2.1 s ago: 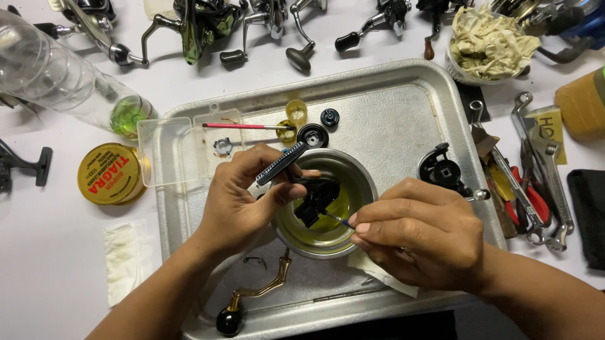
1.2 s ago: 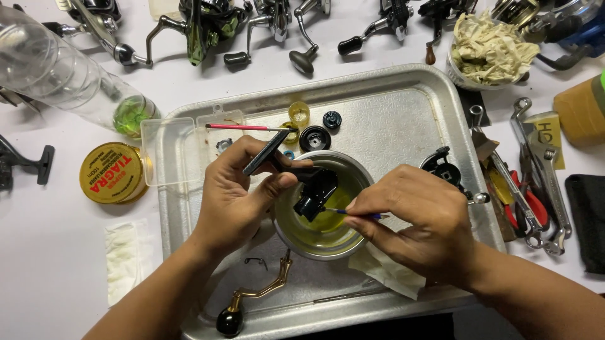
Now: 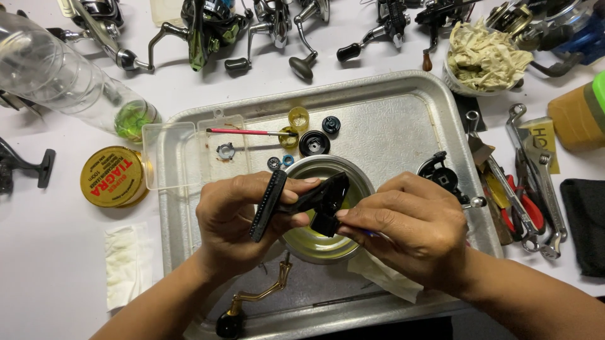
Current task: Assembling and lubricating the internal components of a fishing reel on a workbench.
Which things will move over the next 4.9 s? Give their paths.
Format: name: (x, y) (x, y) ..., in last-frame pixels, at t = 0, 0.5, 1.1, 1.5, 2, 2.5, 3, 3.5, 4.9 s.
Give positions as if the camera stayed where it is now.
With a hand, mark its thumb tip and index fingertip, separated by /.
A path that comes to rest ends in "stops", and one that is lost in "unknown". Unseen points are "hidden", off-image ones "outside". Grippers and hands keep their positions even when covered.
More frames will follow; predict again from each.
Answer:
black fishing reel body: (321, 198) (321, 196) (325, 219) (321, 196) (311, 183) (307, 183) (304, 196) (304, 212) (319, 225)
small blue-handled brush: (362, 229) (364, 217) (364, 221) (367, 218) (366, 216) (392, 216) (388, 206) (361, 204) (364, 204)
left hand: (306, 221)/(292, 202) (298, 214)/(284, 196) (317, 246)/(302, 219) (299, 196)/(287, 182) (281, 168)/(276, 161) (279, 164)/(276, 159) (293, 173)/(281, 171) (304, 178)/(282, 186) (319, 197)/(315, 192)
right hand: (338, 227)/(341, 213) (341, 218)/(350, 211) (342, 218)/(353, 218) (346, 218)/(361, 216) (352, 217)/(365, 217) (381, 211)/(398, 218) (378, 206)/(393, 204) (348, 211)/(352, 202) (337, 188)/(347, 183)

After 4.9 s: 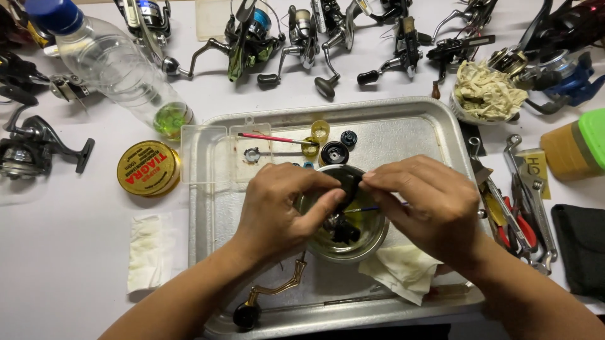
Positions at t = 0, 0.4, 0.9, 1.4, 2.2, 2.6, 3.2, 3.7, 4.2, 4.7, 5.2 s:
black fishing reel body: (341, 219) (347, 211) (346, 212) (345, 210) (351, 210) (348, 206) (347, 202) (347, 201) (347, 199) (346, 202) (345, 204)
left hand: (343, 195)/(337, 192) (283, 184)/(304, 192) (290, 184)/(307, 190) (293, 181)/(311, 178) (293, 174)/(308, 169) stops
right hand: (360, 187)/(369, 183) (389, 166)/(396, 167) (385, 171)/(391, 168) (387, 170)/(395, 171) (399, 169)/(406, 169) (393, 170)/(400, 169) (393, 170)/(401, 171) (393, 168)/(400, 171) (394, 168)/(402, 171) (395, 170)/(405, 178) (392, 173)/(401, 178)

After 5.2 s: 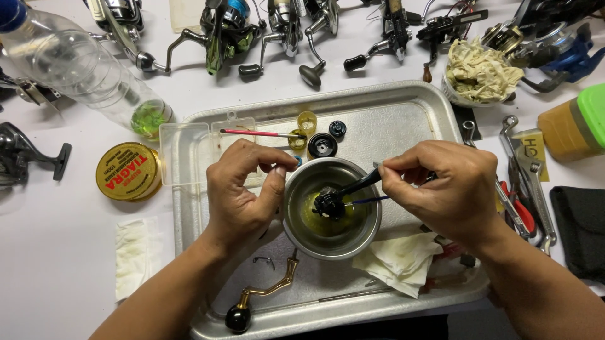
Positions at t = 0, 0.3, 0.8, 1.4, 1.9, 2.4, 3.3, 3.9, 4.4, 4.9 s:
right hand: (381, 165)/(390, 170) (381, 165)/(390, 170) (387, 158)/(395, 162) (388, 157)/(397, 159) (387, 157)/(397, 158) (389, 155)/(399, 158) (388, 156)/(397, 160) stops

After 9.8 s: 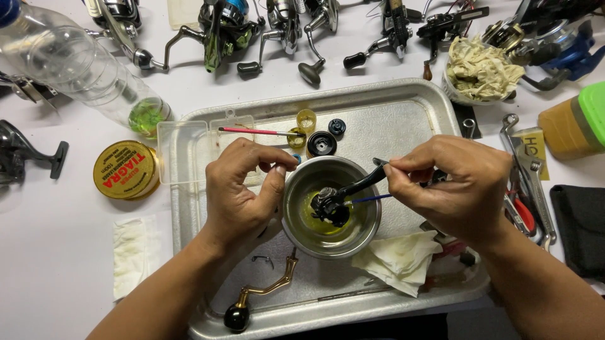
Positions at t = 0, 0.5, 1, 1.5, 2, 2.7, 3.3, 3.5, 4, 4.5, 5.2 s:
black fishing reel body: (333, 202) (333, 203) (332, 202) (334, 200) (334, 201) (334, 204) (332, 209) (331, 209) (335, 205) (330, 208) (345, 222)
left hand: (280, 171)/(293, 165) (280, 171)/(293, 166) (280, 170)/(293, 166) (280, 169)/(293, 166) (278, 169)/(291, 164) (271, 171)/(290, 162) (273, 170)/(289, 166) (274, 170)/(289, 167) (261, 169)/(278, 180) (313, 190)/(317, 189) (356, 225)/(355, 207)
right hand: (383, 161)/(395, 168) (384, 161)/(395, 168) (383, 161)/(395, 168) (384, 160)/(396, 164) (384, 160)/(395, 165) (387, 161)/(400, 173) (379, 174)/(398, 181) (379, 173)/(399, 182) (385, 163)/(399, 171) (377, 182)/(393, 189) (377, 243)/(384, 232)

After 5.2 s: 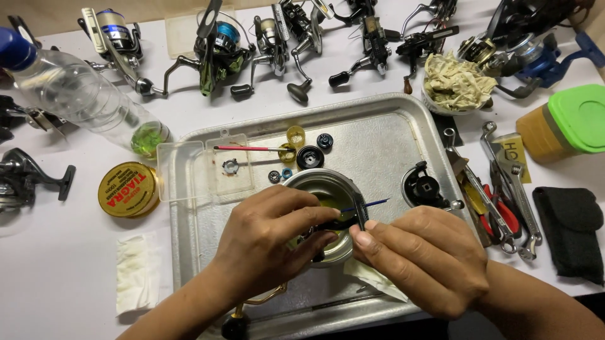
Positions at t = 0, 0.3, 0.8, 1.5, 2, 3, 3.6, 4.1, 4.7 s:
black fishing reel body: (326, 227) (321, 217) (301, 206) (295, 203) (297, 208) (304, 219) (303, 217) (303, 218) (310, 221)
small blue-handled brush: (364, 205) (364, 205) (364, 205) (349, 206) (356, 206) (356, 221) (354, 234) (352, 232) (357, 210)
left hand: (338, 229)/(337, 213) (328, 216)/(329, 202) (300, 195)/(305, 180) (289, 184)/(292, 173) (295, 190)/(292, 176) (303, 200)/(300, 190) (302, 200)/(303, 185) (304, 202)/(303, 190) (309, 201)/(300, 193)
right hand: (355, 244)/(359, 233) (345, 243)/(358, 226) (369, 192)/(385, 181) (365, 210)/(368, 199) (355, 217)/(355, 208) (351, 234)/(369, 227) (348, 245)/(366, 237) (351, 246)/(369, 236) (347, 218)/(367, 217)

